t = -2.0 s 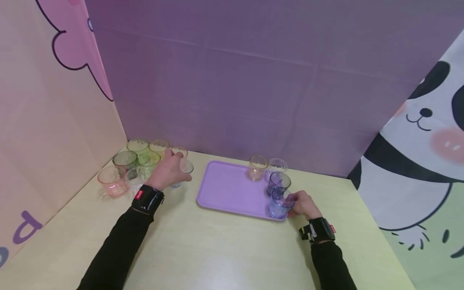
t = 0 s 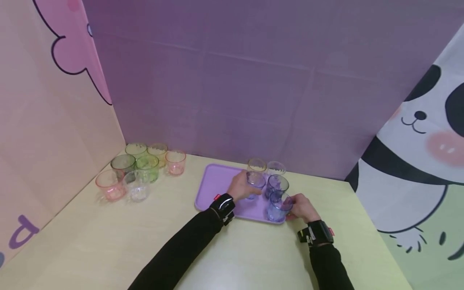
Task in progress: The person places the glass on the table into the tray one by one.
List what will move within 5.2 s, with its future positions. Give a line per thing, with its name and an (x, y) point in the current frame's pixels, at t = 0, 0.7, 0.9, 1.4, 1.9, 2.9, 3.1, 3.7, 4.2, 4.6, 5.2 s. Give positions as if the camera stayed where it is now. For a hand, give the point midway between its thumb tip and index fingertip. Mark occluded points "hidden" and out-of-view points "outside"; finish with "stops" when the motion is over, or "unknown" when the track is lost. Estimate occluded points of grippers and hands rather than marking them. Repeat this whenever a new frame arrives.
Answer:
left hand: (256, 182) (256, 182) (256, 182) (257, 181) (257, 181) (240, 180) (234, 177) (213, 167) (193, 161) (182, 160) (181, 159)

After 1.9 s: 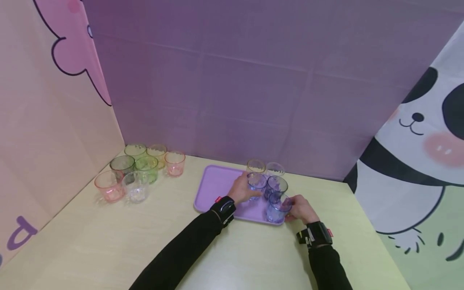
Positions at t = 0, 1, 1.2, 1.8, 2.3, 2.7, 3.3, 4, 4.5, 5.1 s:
pink glass: (175, 164) (175, 164) (175, 164) (175, 164) (175, 164) (176, 161) (180, 164) (202, 167) (225, 183) (245, 195)
left hand: (257, 182) (239, 181) (234, 178) (213, 168) (193, 162) (181, 161) (180, 160) (203, 164) (227, 182) (245, 195)

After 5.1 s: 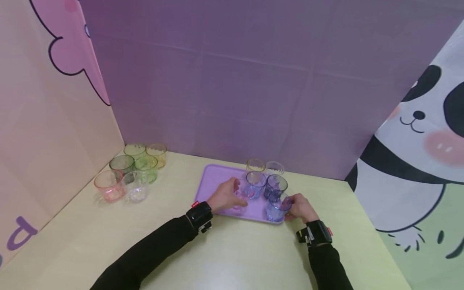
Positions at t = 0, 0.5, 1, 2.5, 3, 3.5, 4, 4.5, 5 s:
pink glass: (244, 194) (250, 199) (254, 202) stops
left hand: (244, 194) (253, 200) (256, 200) (225, 184) (204, 180) (183, 177) (161, 177) (147, 178) (143, 181)

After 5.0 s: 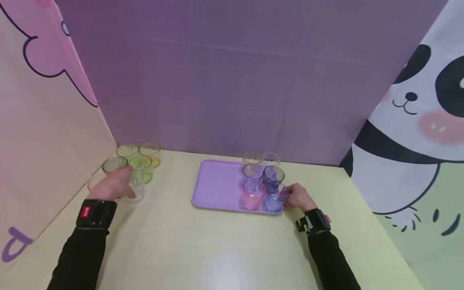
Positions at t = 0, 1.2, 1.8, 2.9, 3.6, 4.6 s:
clear glass: (134, 188) (158, 176) (176, 171) (223, 159) (230, 162) (232, 162)
left hand: (137, 182) (161, 168) (184, 164) (228, 152) (235, 158) (240, 161)

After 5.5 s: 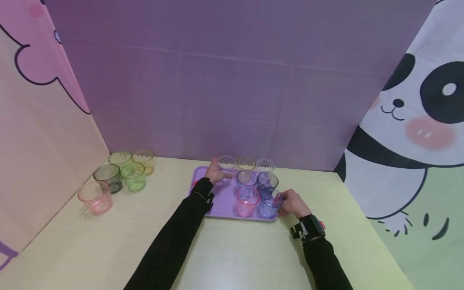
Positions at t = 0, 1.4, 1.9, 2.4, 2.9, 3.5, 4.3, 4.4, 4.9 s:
pink glass: (95, 198) (95, 198) (95, 198) (95, 198) (95, 198) (97, 198) (95, 197) (96, 196) (95, 177)
left hand: (228, 168) (195, 168) (169, 169) (145, 170) (123, 172) (101, 191) (101, 186) (103, 184) (106, 169)

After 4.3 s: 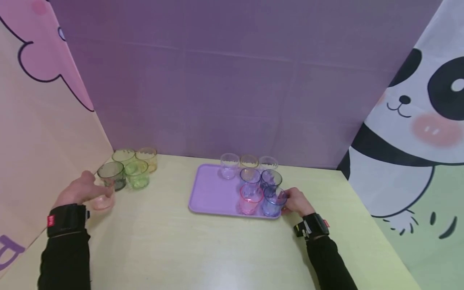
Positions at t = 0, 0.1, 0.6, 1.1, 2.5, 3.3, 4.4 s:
pink glass: (100, 194) (101, 193) (100, 174) (128, 163) (199, 175) (224, 178) (229, 180)
left hand: (105, 183) (107, 181) (110, 166) (135, 159) (206, 170) (228, 175) (231, 177)

